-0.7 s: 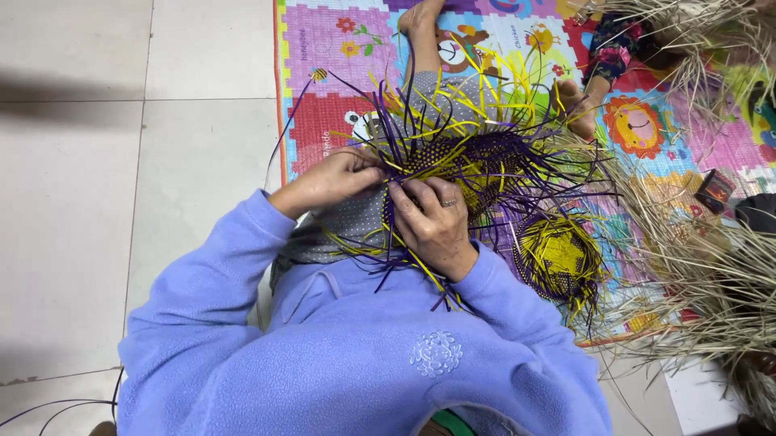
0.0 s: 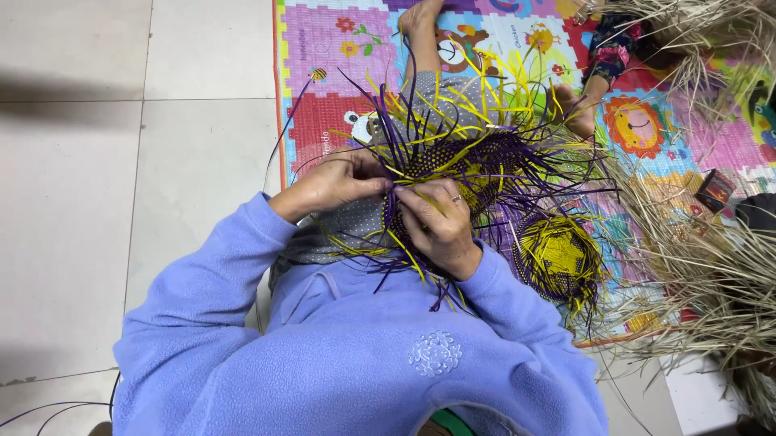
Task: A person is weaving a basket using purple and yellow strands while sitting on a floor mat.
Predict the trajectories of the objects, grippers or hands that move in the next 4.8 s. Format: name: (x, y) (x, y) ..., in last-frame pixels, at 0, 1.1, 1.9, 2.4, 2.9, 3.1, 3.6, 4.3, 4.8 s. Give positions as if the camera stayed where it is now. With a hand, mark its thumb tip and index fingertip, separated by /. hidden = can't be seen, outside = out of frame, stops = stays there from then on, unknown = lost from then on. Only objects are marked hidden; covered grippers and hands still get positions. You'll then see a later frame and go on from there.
right hand: (403, 200)/(395, 188) (392, 198)/(389, 188) (420, 176)/(420, 179) (392, 197)/(386, 196) (396, 186)/(393, 160) (410, 191)/(406, 166) (400, 175)/(404, 167) (405, 188)/(400, 186) (405, 187)/(402, 188)

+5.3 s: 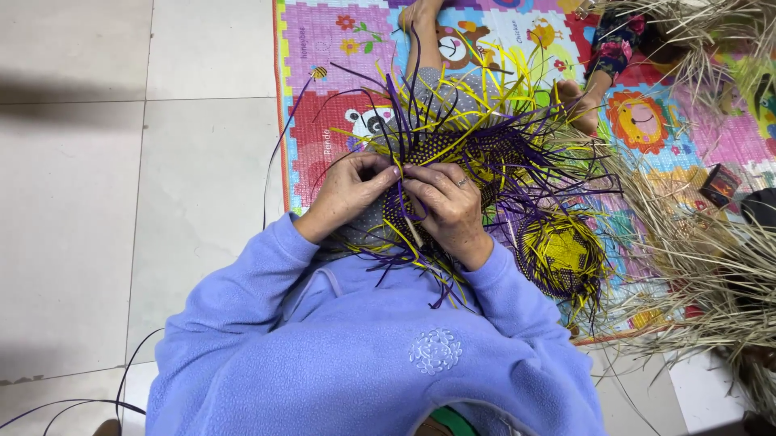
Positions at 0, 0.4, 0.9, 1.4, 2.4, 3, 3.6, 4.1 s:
large unfinished purple and yellow woven basket: (473, 173) (475, 172) (474, 172) (474, 174) (450, 170) (459, 161) (463, 163) (476, 158)
left hand: (393, 174)/(393, 179) (400, 182)/(393, 180) (396, 176)/(396, 173) (399, 185)/(391, 183) (379, 189)/(372, 191) (395, 188)/(388, 181) (384, 151)/(372, 154) (193, 1)/outside
right hand: (408, 185)/(402, 184) (409, 161)/(403, 161) (407, 168)/(406, 153) (410, 169)/(407, 169) (380, 230)/(391, 236) (407, 204)/(408, 201) (401, 186)/(400, 180) (408, 185)/(406, 175)

